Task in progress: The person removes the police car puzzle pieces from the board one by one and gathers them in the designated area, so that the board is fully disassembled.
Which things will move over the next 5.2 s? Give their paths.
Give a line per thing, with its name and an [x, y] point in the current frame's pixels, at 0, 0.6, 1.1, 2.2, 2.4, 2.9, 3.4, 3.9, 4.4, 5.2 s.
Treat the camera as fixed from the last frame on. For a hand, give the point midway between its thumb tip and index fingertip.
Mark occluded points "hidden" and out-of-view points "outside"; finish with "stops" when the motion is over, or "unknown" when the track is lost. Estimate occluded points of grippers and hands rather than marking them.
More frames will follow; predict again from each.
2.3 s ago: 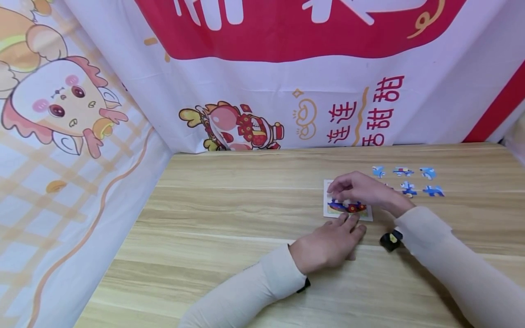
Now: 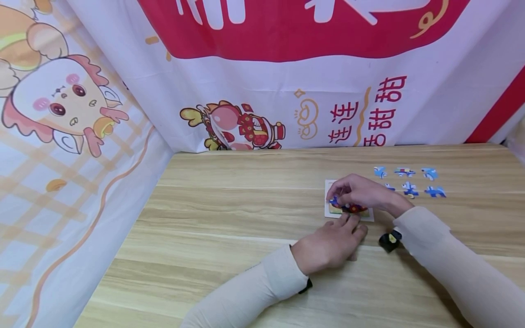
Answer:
blue and yellow corner puzzle piece: [335, 205] [341, 199] [357, 194] [388, 204] [388, 205] [389, 205] [389, 205] stops
right hand: [327, 200] [334, 194] [350, 190] [379, 197] [379, 199] [380, 200] [381, 201] [381, 202] [381, 202] [378, 198]

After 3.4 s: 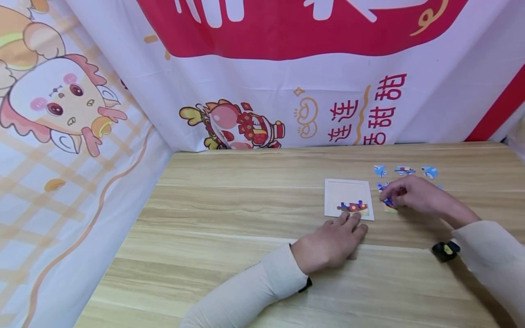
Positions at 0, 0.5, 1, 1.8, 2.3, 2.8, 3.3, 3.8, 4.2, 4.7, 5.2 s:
right hand: [381, 200] [381, 201] [382, 201] [378, 197] [363, 196] [353, 196] [345, 198] stops

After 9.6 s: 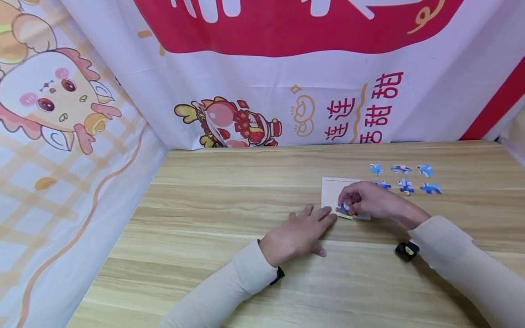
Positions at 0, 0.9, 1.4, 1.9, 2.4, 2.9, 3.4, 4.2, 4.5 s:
blue and red edge puzzle piece: [345, 211] [347, 209] [352, 205] [381, 195] [405, 199] [411, 205] stops
right hand: [339, 207] [342, 204] [348, 198] [372, 190] [394, 193] [399, 199] stops

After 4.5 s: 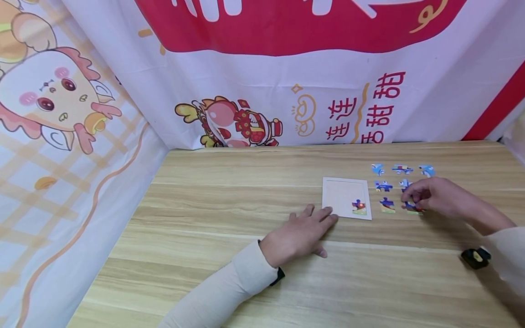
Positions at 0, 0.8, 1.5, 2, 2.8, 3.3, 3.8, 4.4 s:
right hand: [403, 203] [404, 201] [382, 196] [364, 196] [354, 202] stops

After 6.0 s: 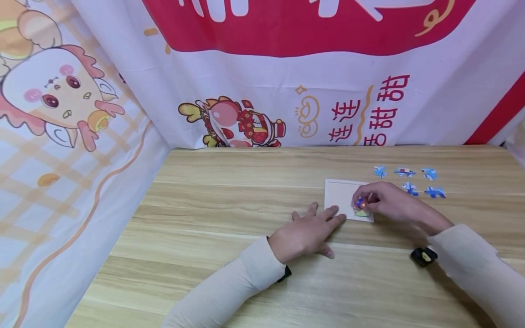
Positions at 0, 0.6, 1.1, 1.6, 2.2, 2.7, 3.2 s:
red, blue and yellow corner puzzle piece: [361, 207] [373, 205] [402, 203] [439, 208] [442, 210] hidden hidden
right hand: [352, 205] [364, 203] [392, 202] [431, 205] [438, 208] unknown

